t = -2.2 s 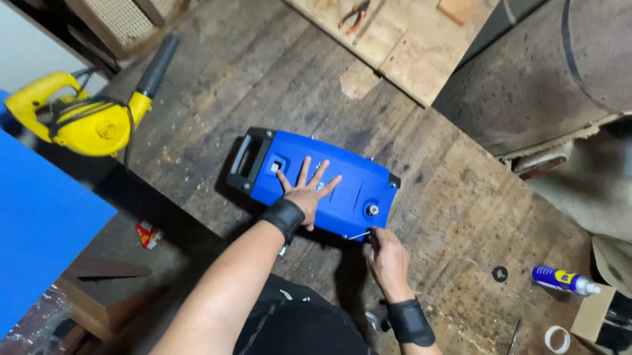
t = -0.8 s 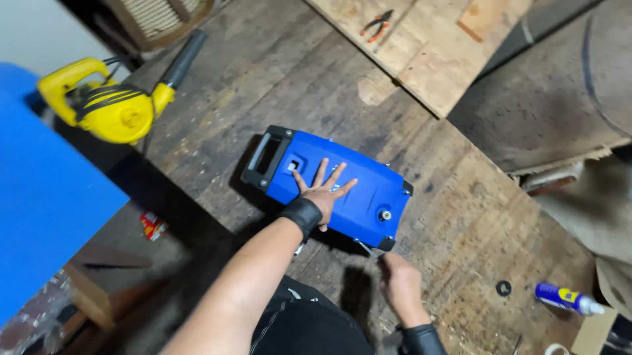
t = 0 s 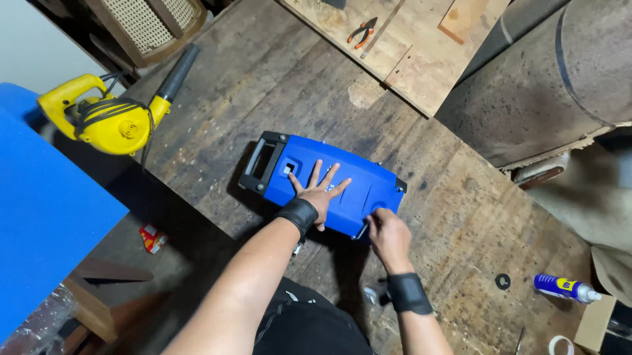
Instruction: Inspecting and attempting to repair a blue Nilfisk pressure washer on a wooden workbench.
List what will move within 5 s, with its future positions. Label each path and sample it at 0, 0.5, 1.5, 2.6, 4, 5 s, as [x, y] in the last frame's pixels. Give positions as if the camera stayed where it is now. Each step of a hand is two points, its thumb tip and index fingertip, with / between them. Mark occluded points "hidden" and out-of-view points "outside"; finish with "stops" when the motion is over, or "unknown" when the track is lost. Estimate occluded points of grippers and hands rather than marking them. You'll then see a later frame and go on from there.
blue Nilfisk pressure washer: [325, 186] [320, 199] [324, 198] [328, 198] [326, 200] [331, 193]
silver hex key: [362, 231] [348, 256] [347, 255] [362, 226] [357, 231] [400, 244]
left hand: [320, 230]/[351, 179] [315, 245]/[346, 189] [316, 243]/[348, 191] [321, 244]/[352, 191] [319, 245]/[350, 192] [322, 238]/[353, 184]
right hand: [369, 216]/[374, 216] [355, 272]/[352, 271] [349, 272]/[349, 270] [362, 227]/[365, 228] [354, 255]/[351, 236] [408, 249]/[404, 244]

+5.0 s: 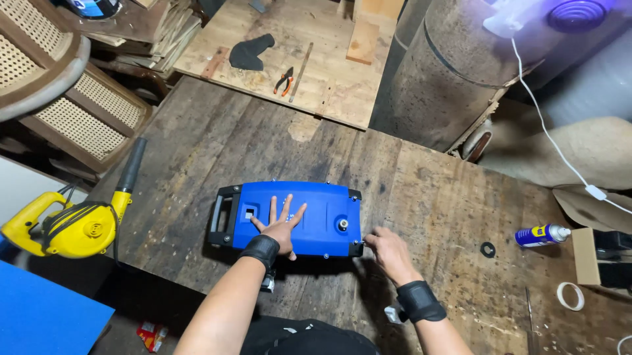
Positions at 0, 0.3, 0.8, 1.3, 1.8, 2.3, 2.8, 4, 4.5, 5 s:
silver hex key: [362, 243] [362, 244] [358, 244] hidden hidden hidden [343, 249] [365, 246] hidden hidden
right hand: [370, 245]/[366, 242] [367, 246]/[364, 242] [359, 245]/[361, 243] [356, 251]/[359, 251] [361, 249]/[360, 241] [361, 254]/[356, 242] [358, 253]/[353, 249] [362, 248]/[382, 250] [348, 256]/[354, 254] [337, 234]/[344, 234]

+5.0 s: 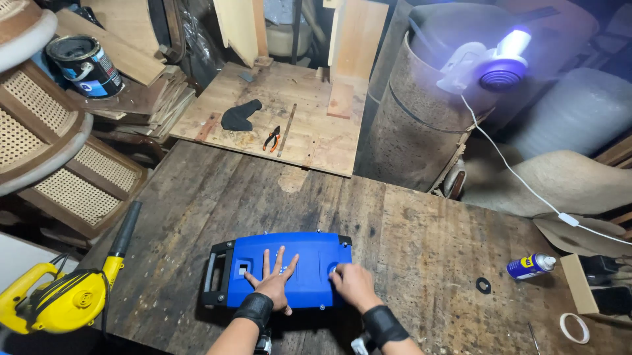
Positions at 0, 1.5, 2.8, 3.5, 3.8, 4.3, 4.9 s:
right hand: [329, 277]/[336, 277] [370, 307]/[361, 293] [370, 280]/[380, 280] [328, 287]/[334, 287] [343, 265]/[348, 264] [376, 298]/[381, 298] [329, 287]/[332, 282]

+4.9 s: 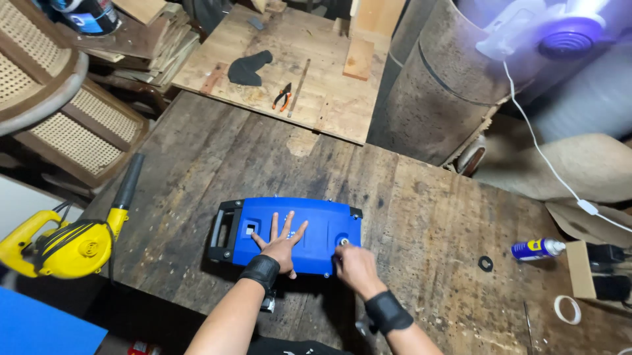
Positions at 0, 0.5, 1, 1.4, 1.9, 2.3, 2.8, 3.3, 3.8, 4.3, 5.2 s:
left hand: [293, 279]/[308, 221] [294, 279]/[309, 221] [295, 277]/[309, 220] [297, 275]/[306, 219] [299, 275]/[306, 219] [299, 275]/[306, 218] [299, 275]/[306, 218] [299, 276]/[307, 219] [319, 272]/[310, 223] [319, 281]/[316, 228] [312, 281]/[313, 226]
right hand: [334, 260]/[337, 256] [382, 255]/[385, 253] [341, 273]/[347, 268] [335, 252]/[340, 231] [336, 238]/[340, 229] [341, 230]/[343, 227] [343, 228]/[345, 226] [351, 239]/[355, 239] [332, 272]/[338, 271] [336, 283]/[323, 271] [363, 276]/[354, 263]

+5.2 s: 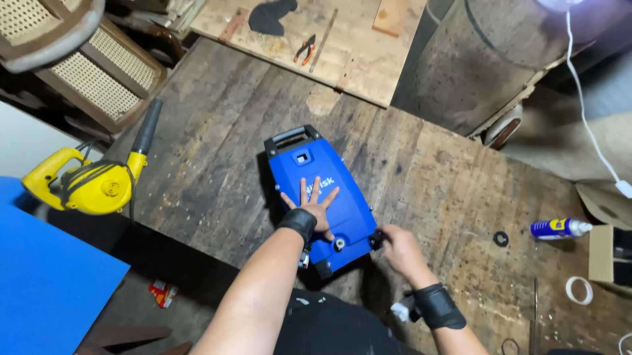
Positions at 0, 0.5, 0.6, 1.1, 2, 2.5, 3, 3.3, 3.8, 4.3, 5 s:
right hand: [385, 242]/[376, 229] [389, 234]/[385, 231] [386, 235]/[384, 235] [322, 272]/[343, 257] [396, 237]/[392, 236] [387, 246]/[383, 244] [399, 239]/[400, 238] [401, 242]/[400, 239] [397, 241]/[396, 238] [398, 250]/[396, 245] [397, 253]/[387, 242]

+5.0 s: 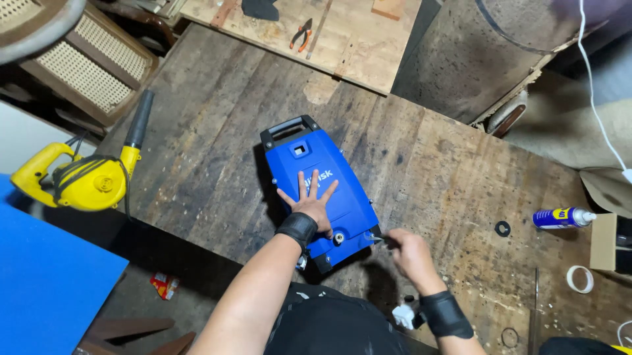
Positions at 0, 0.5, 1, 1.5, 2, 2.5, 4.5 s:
right hand: [397, 246]/[387, 234] [400, 238]/[396, 235] [400, 241]/[395, 233] [359, 256]/[363, 253] [390, 218]/[397, 221] [360, 252]/[364, 249] [373, 260]/[375, 255]

